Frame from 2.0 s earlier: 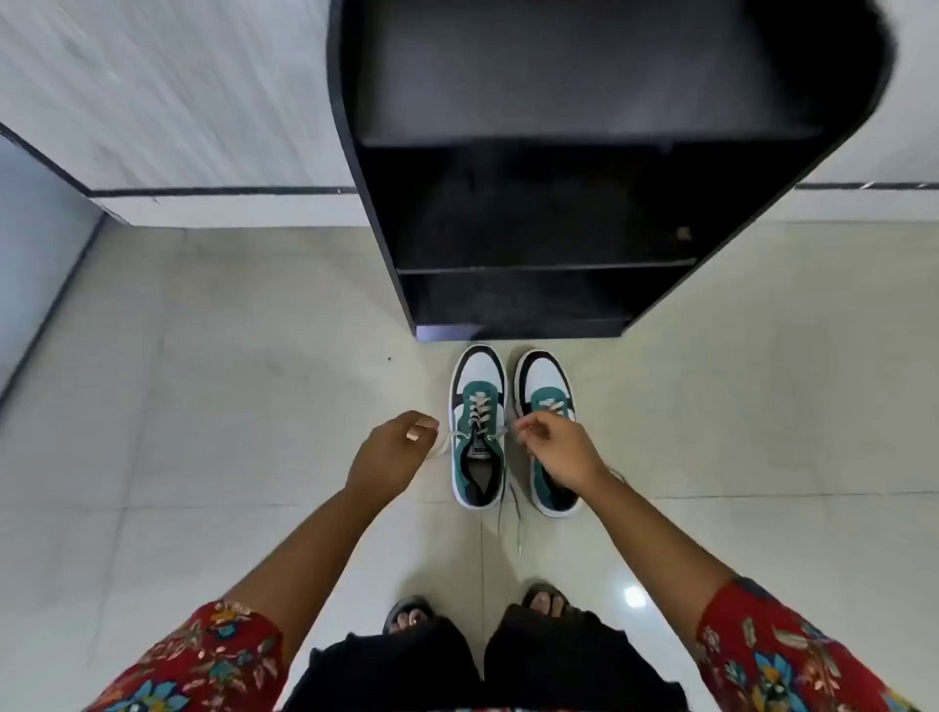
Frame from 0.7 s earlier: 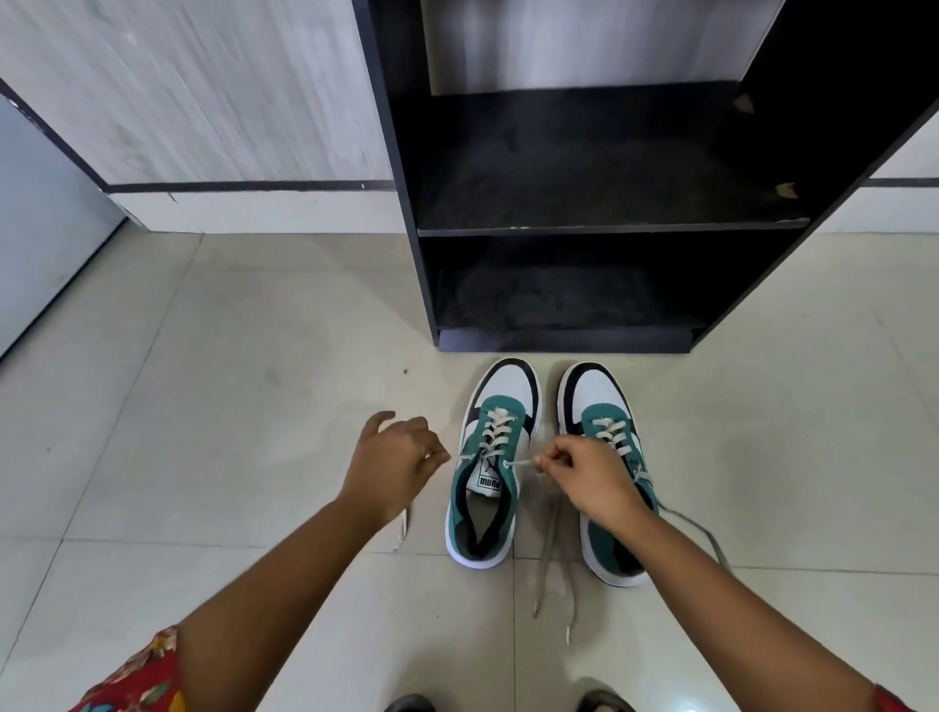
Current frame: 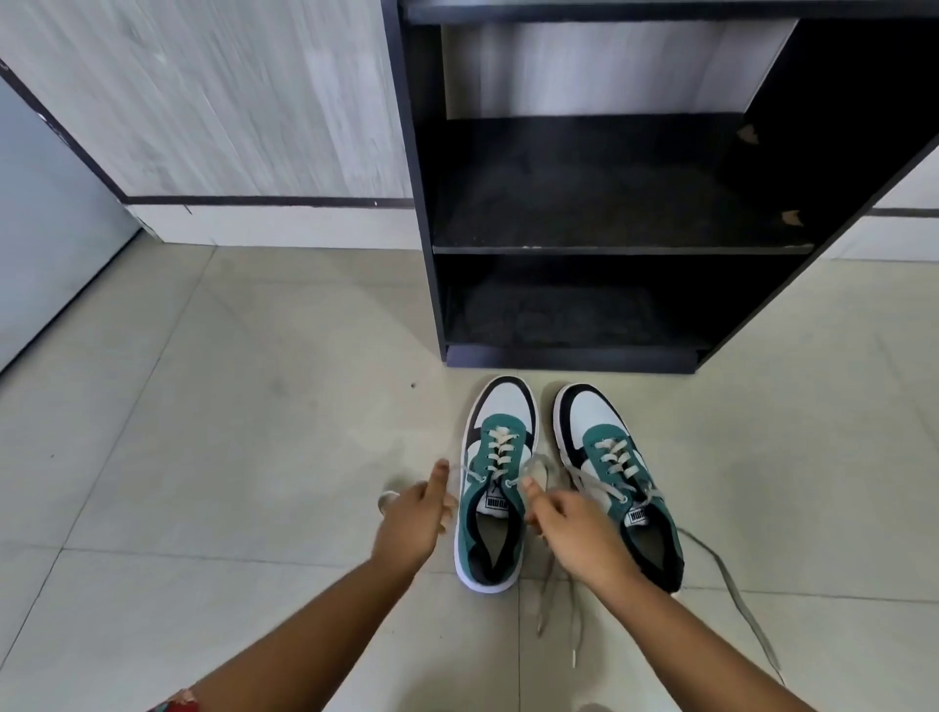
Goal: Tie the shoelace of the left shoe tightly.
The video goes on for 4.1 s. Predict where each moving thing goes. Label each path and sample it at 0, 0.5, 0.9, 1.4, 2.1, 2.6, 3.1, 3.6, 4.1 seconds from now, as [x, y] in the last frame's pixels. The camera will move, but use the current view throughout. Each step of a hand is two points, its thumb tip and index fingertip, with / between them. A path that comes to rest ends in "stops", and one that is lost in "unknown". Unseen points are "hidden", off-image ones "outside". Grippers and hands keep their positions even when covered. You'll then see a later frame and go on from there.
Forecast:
left hand: [446, 460]/[456, 505] [479, 437]/[494, 439] [491, 435]/[506, 437] [490, 424]/[474, 455] [420, 480]/[429, 460] [466, 462]/[472, 461] [460, 486]/[470, 452] [457, 477]/[453, 482] [454, 440]/[480, 458]
right hand: [521, 480]/[530, 526] [507, 441]/[486, 432] [491, 450]/[481, 472] [497, 459]/[489, 414] [606, 488]/[601, 465] [516, 488]/[518, 466] [512, 498]/[518, 485] [528, 492]/[538, 500] [520, 460]/[504, 474]

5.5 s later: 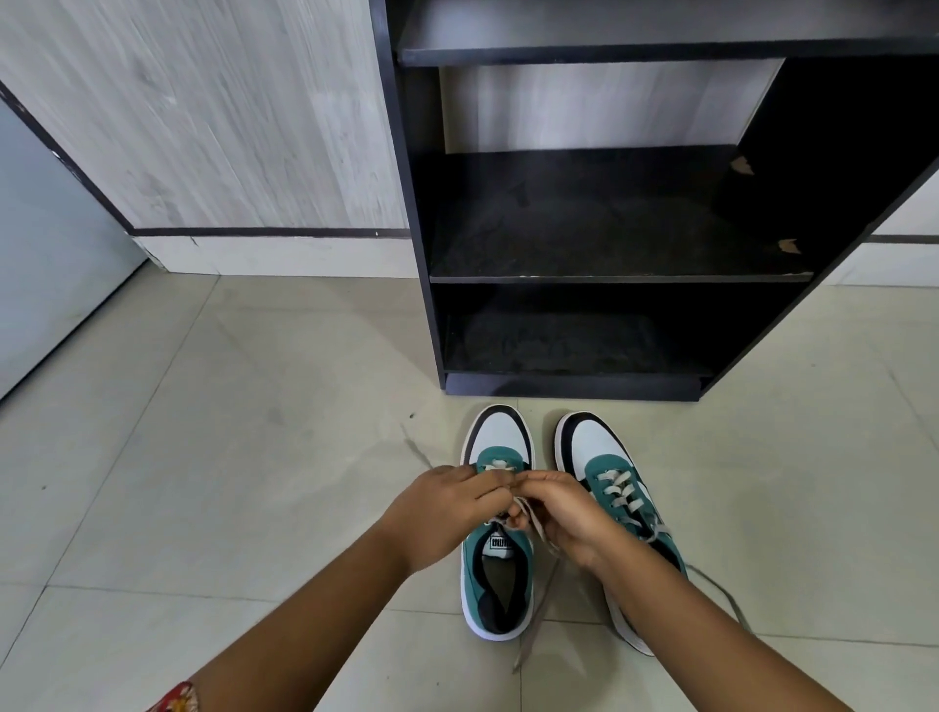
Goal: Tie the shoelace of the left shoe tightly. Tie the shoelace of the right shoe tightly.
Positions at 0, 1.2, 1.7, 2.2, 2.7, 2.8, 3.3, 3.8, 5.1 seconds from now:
white and teal sneaker: [497, 523] [496, 521] [495, 522] [491, 519] [462, 514] [455, 508] stops
white and teal sneaker: [618, 523] [618, 523] [618, 523] [618, 523] [618, 523] [619, 533] [637, 525] [643, 530] [653, 538]
left hand: [490, 523]/[509, 503] [467, 484]/[467, 490] [426, 497]/[437, 502] [443, 505]/[442, 514] [470, 486]/[461, 451] [532, 499]/[539, 465] [605, 525]/[609, 518] [608, 517]/[612, 505] [619, 567]/[624, 561]
right hand: [508, 492]/[494, 492] [545, 487]/[549, 511] [565, 502]/[569, 532] [501, 558]/[507, 498] [578, 511]/[566, 489] [641, 517]/[629, 477] [654, 579]/[654, 558] [642, 531]/[663, 561] [657, 581]/[662, 556]

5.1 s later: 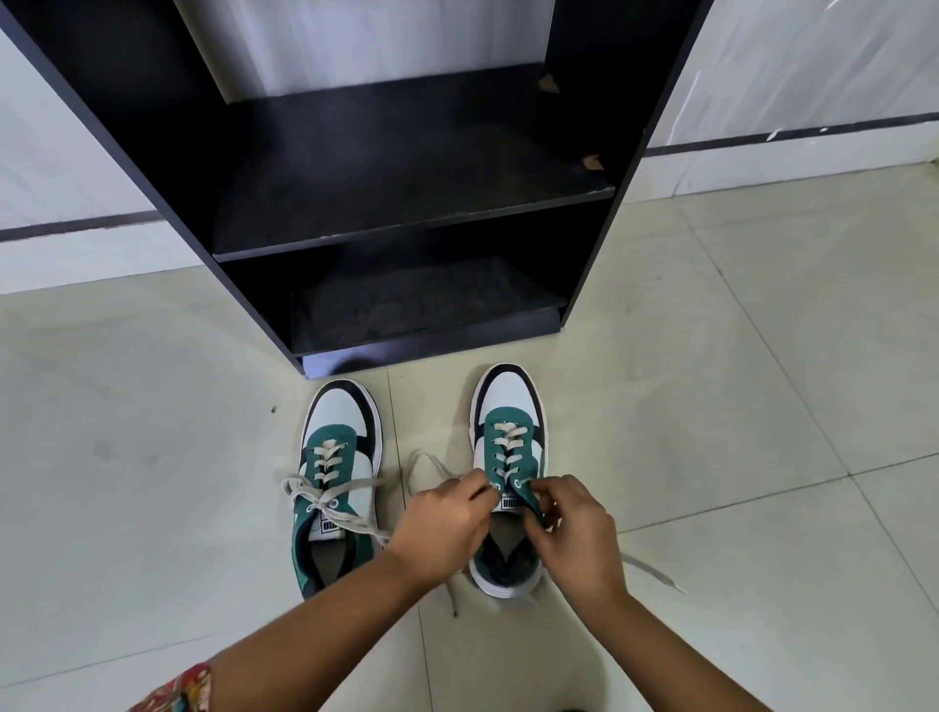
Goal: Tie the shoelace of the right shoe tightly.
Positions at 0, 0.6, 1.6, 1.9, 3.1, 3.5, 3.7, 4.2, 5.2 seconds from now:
left hand: [486, 513]/[493, 506] [467, 470]/[469, 472] [489, 443]/[497, 442] [489, 440]/[481, 469] [487, 489]/[492, 480] [453, 491]/[468, 483] [442, 501]/[451, 504] [456, 488]/[463, 499] [506, 457]/[511, 461]
right hand: [526, 515]/[527, 491] [539, 487]/[539, 497] [503, 490]/[513, 488] [491, 485]/[489, 457] [525, 502]/[532, 494] [555, 488]/[570, 503] [567, 496]/[578, 506] [560, 485]/[570, 500] [516, 474]/[517, 460]

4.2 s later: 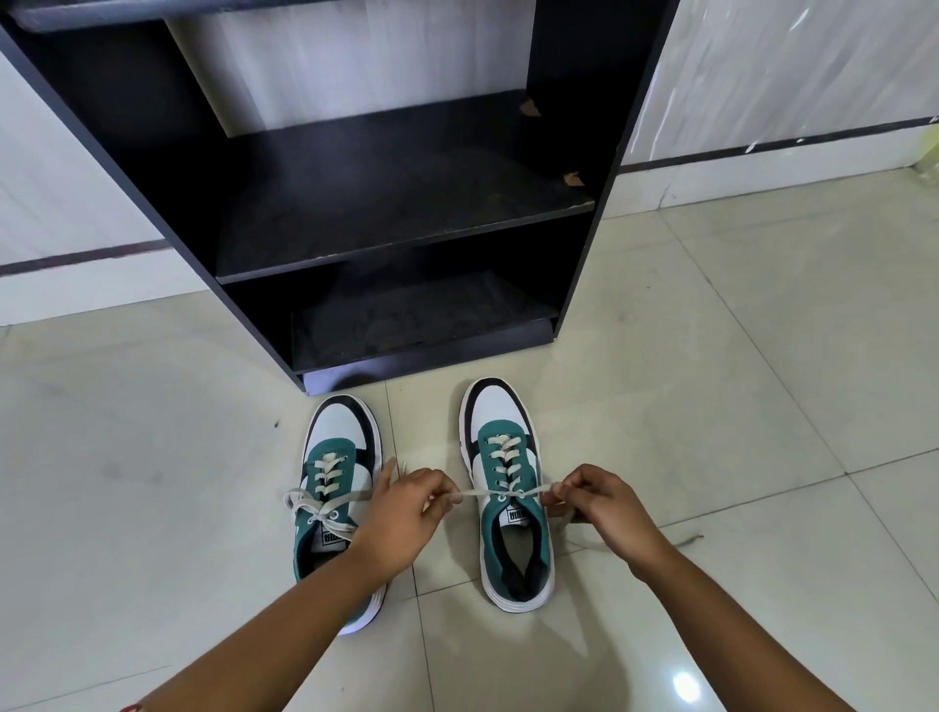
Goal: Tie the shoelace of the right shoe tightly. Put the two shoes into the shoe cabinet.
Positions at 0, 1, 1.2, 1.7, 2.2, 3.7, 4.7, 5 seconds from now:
white and teal sneaker: [337, 508] [337, 508] [337, 508] [337, 508] [337, 508] [342, 502] [324, 467] [111, 119]
white and teal sneaker: [508, 493] [504, 492] [505, 492] [506, 493] [506, 491] [508, 490] [473, 417] outside
left hand: [454, 493]/[461, 504] [501, 460]/[505, 464] [499, 454]/[501, 460] [491, 467]/[495, 462] [510, 470]/[494, 470] [389, 556]/[381, 519] [288, 631]/[252, 638] unknown
right hand: [555, 486]/[564, 500] [510, 476]/[510, 462] [513, 464]/[510, 470] [522, 447]/[507, 452] [524, 471]/[520, 495] [531, 612]/[526, 548] [506, 583]/[549, 565] [592, 437]/[664, 275]

